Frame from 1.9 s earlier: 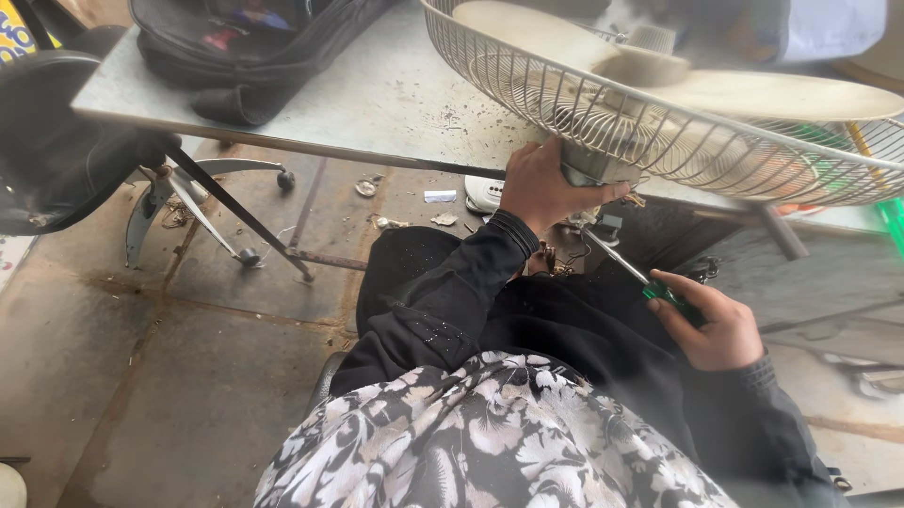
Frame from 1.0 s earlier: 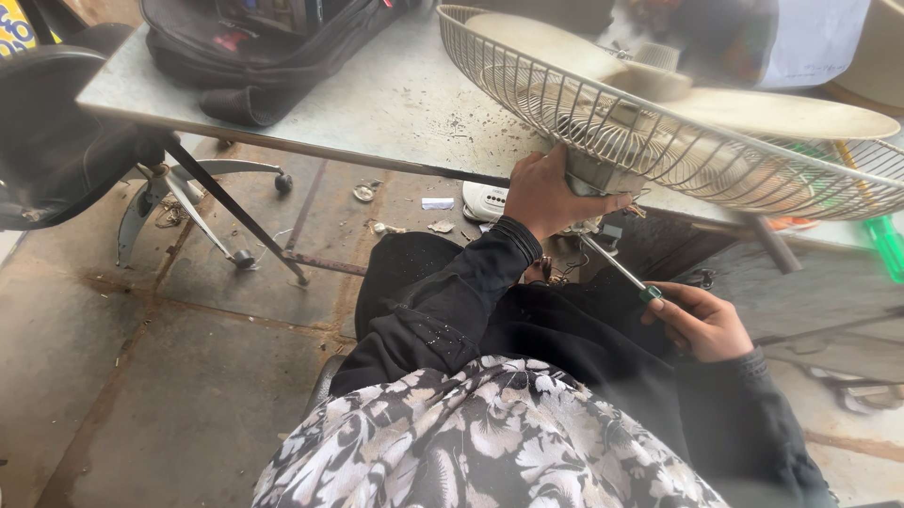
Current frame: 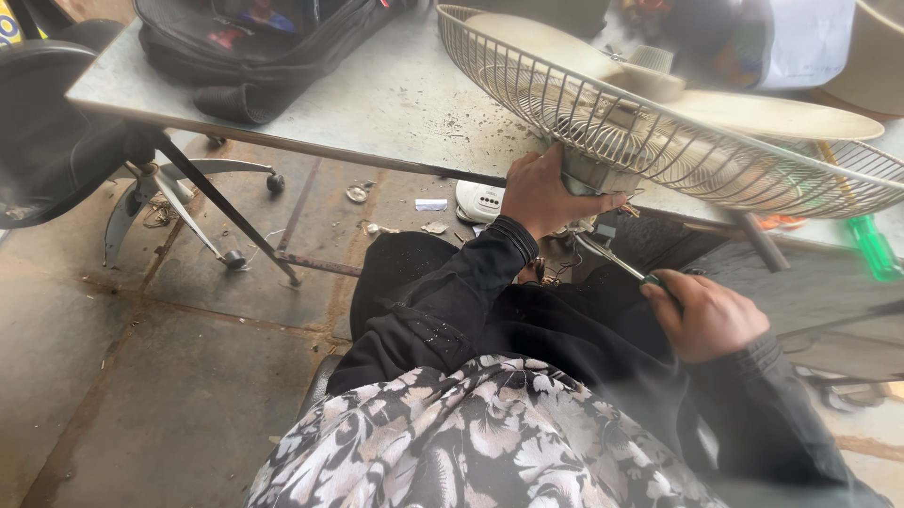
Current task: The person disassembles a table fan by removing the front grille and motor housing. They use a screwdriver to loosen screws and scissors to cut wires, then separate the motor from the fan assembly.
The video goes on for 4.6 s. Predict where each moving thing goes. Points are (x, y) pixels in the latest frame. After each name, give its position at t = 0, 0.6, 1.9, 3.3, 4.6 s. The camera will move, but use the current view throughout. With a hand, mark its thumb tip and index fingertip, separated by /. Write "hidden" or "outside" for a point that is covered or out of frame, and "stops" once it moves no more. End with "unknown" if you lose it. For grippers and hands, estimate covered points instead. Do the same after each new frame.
green-handled screwdriver with steel shaft: (650, 284) (643, 280) (592, 251) (594, 254) (657, 243)
right hand: (646, 290)/(658, 272) (649, 288)/(654, 272) (582, 244)/(589, 232) (578, 239)/(591, 229) (643, 232)/(656, 221)

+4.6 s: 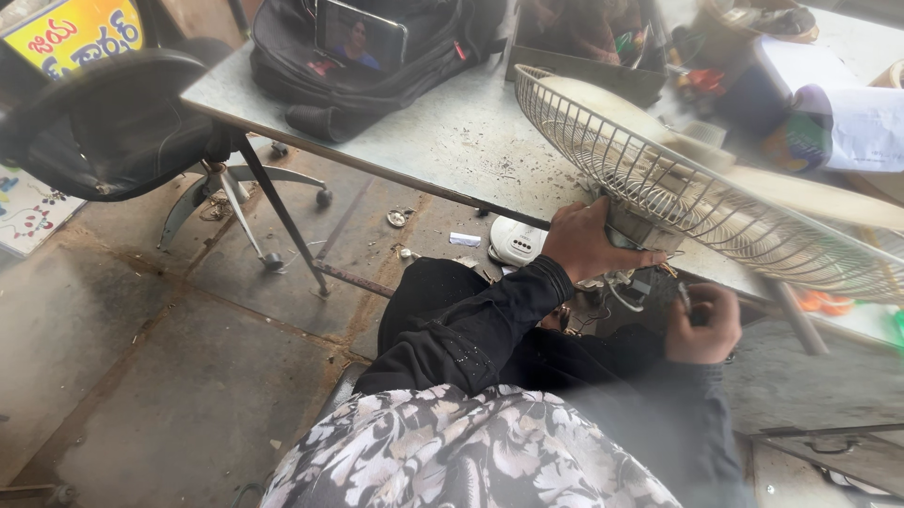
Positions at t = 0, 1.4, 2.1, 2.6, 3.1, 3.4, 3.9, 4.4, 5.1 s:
table fan head with wire grille and motor: (681, 183) (672, 188) (672, 188) (672, 180) (664, 184) (650, 183) (595, 167) (613, 114) (606, 90)
green-handled screwdriver with steel shaft: (695, 310) (662, 308) (680, 306) (725, 325) (740, 335) (730, 331) (689, 288) (720, 261) (650, 287)
left hand: (659, 266)/(621, 211) (588, 261)/(564, 230) (593, 263)/(567, 241) (651, 253)/(595, 185) (645, 251)/(590, 182) (634, 249)/(590, 198) (599, 219)/(599, 194) (613, 184)/(586, 154) (613, 146)/(583, 128)
right hand: (681, 298)/(695, 289) (635, 292)/(653, 267) (656, 283)/(685, 261) (717, 289)/(773, 277) (725, 299)/(758, 275) (704, 302)/(742, 260) (651, 266)/(670, 236) (685, 245)/(696, 207) (624, 283)/(636, 258)

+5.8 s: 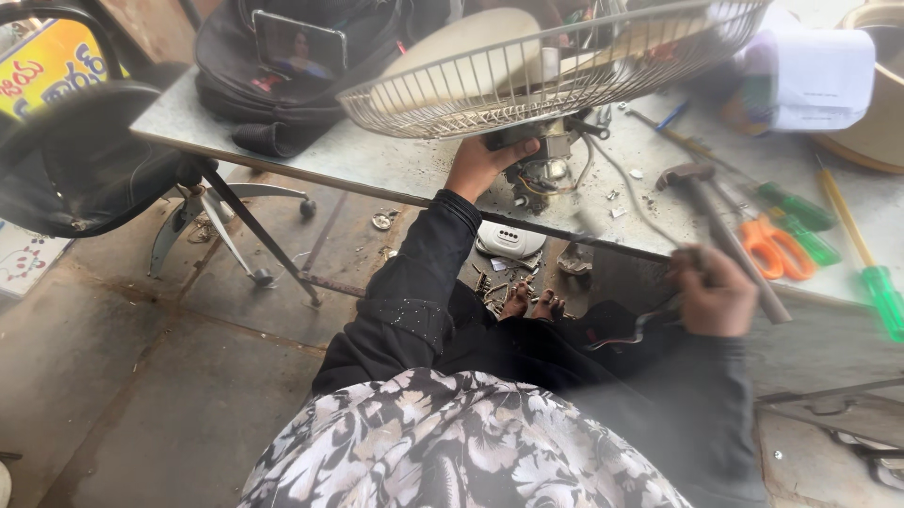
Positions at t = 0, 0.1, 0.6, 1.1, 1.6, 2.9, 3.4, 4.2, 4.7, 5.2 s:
table fan head with wire grille and motor: (548, 82) (549, 82) (571, 102) (584, 101) (582, 113) (585, 114) (588, 110) (583, 105) (584, 110) (574, 105)
green-handled screwdriver with steel shaft: (703, 271) (729, 267) (720, 267) (587, 255) (649, 238) (660, 183) (668, 202) (690, 190) stops
left hand: (537, 145)/(528, 129) (538, 146)/(529, 129) (570, 145)/(572, 114) (586, 165)/(582, 145) (583, 173)/(573, 143) (560, 178)/(578, 158) (568, 178)/(574, 162) (576, 167)/(572, 147) (573, 166)/(545, 172) (576, 230)/(572, 194)
right hand: (681, 259)/(680, 248) (701, 255)/(705, 249) (693, 254)/(721, 231) (578, 251)/(585, 202) (628, 221)/(631, 194) (632, 171)/(636, 172) (658, 210)/(669, 176) (582, 212)/(601, 182) (767, 239)/(778, 226) (768, 255)/(793, 256)

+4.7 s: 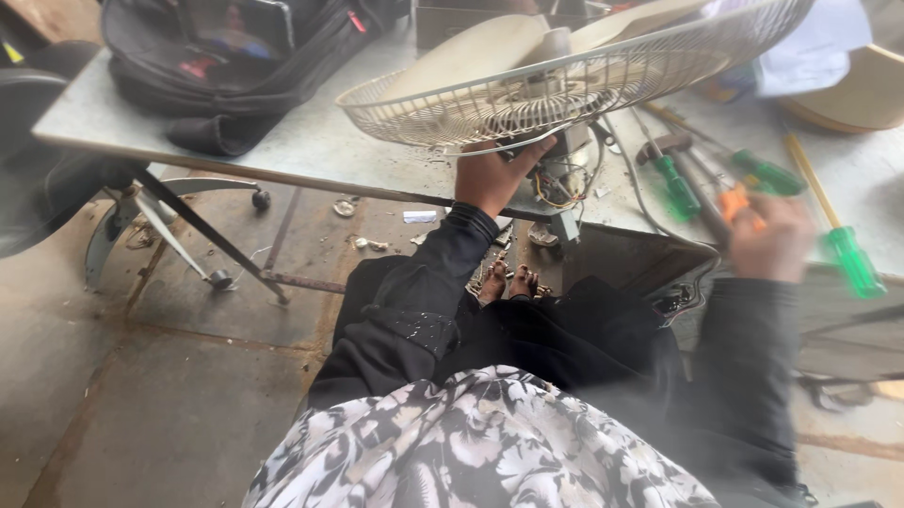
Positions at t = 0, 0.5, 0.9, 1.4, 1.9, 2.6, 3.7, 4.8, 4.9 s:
orange-handled scissors: (737, 203) (742, 209) (788, 248) (769, 285) (651, 274) (632, 313) (635, 317) (725, 288) (728, 287)
left hand: (551, 146)/(520, 153) (556, 213)/(552, 177) (562, 171)/(558, 167) (556, 221)/(525, 197) (541, 249)/(533, 233) (525, 256)/(523, 233) (539, 192)/(543, 173) (523, 165)/(514, 133) (524, 161)/(513, 130)
right hand: (737, 208)/(746, 195) (734, 222)/(757, 222) (784, 284)/(800, 271) (767, 324)/(761, 296) (648, 302)/(649, 289) (638, 336)/(625, 324) (651, 341)/(620, 317) (726, 317)/(716, 304) (731, 316)/(718, 301)

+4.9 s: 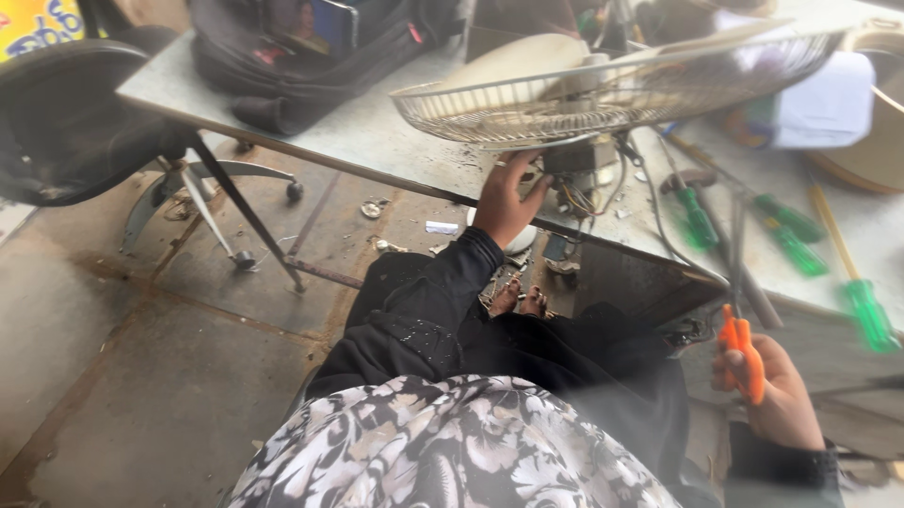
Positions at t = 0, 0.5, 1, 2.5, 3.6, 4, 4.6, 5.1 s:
table fan head with wire grille and motor: (596, 99) (594, 97) (596, 105) (591, 103) (590, 112) (576, 106) (577, 103) (598, 107)
orange-handled scissors: (734, 325) (748, 322) (786, 328) (803, 243) stops
left hand: (549, 178)/(542, 147) (553, 179)/(534, 157) (547, 181)/(535, 155) (545, 186)/(535, 166) (549, 184)/(530, 164) (581, 176)/(556, 151) (547, 167)/(539, 144) (548, 167)/(542, 140)
right hand: (736, 356)/(725, 342) (750, 352)/(738, 347) (772, 361)/(779, 352) (678, 225)/(695, 217) (646, 224)/(668, 204) (649, 221)/(658, 202) (706, 243)/(719, 221) (757, 266)/(760, 247)

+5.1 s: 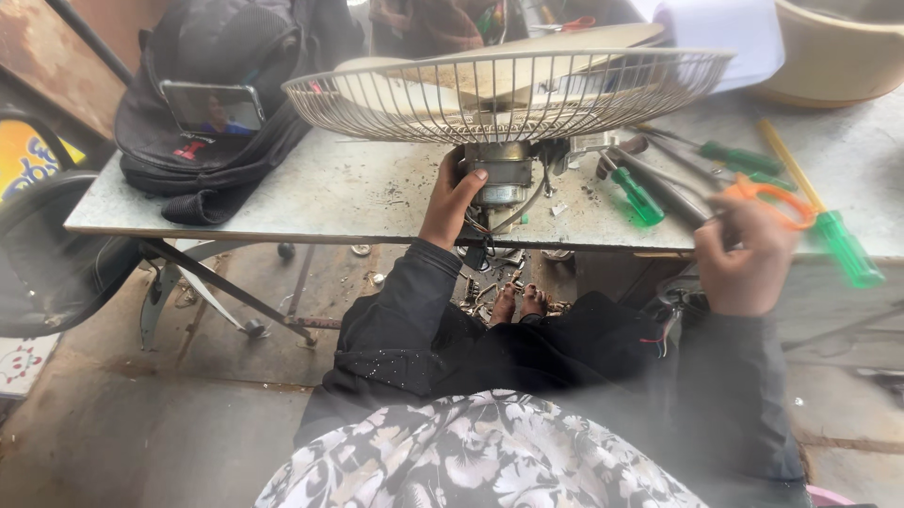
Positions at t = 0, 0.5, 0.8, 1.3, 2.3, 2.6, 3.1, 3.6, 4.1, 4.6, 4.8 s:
table fan head with wire grille and motor: (501, 106) (511, 103) (511, 103) (517, 95) (516, 91) (524, 89) (520, 90) (521, 88) (524, 85) stops
green-handled screwdriver with steel shaft: (623, 179) (623, 179) (623, 179) (623, 179) (623, 179) (623, 179) (634, 177) (678, 169) (583, 170) (603, 172) (656, 182)
left hand: (478, 175)/(471, 148) (497, 175)/(489, 152) (496, 174)/(491, 154) (506, 172)/(495, 150) (509, 170)/(494, 148) (514, 169)/(493, 146) (512, 167)/(493, 150) (512, 169)/(493, 150) (511, 168)/(492, 147) (505, 170)/(495, 144) (514, 176)/(492, 140)
right hand: (714, 224)/(713, 203) (561, 230)/(556, 197) (597, 182)/(605, 153) (633, 179)/(638, 156) (595, 173)/(607, 184) (602, 162)/(611, 176) (656, 181)/(677, 182) (707, 175)/(730, 166) (612, 175)/(642, 159) (646, 176)/(660, 162) (680, 193)/(693, 183)

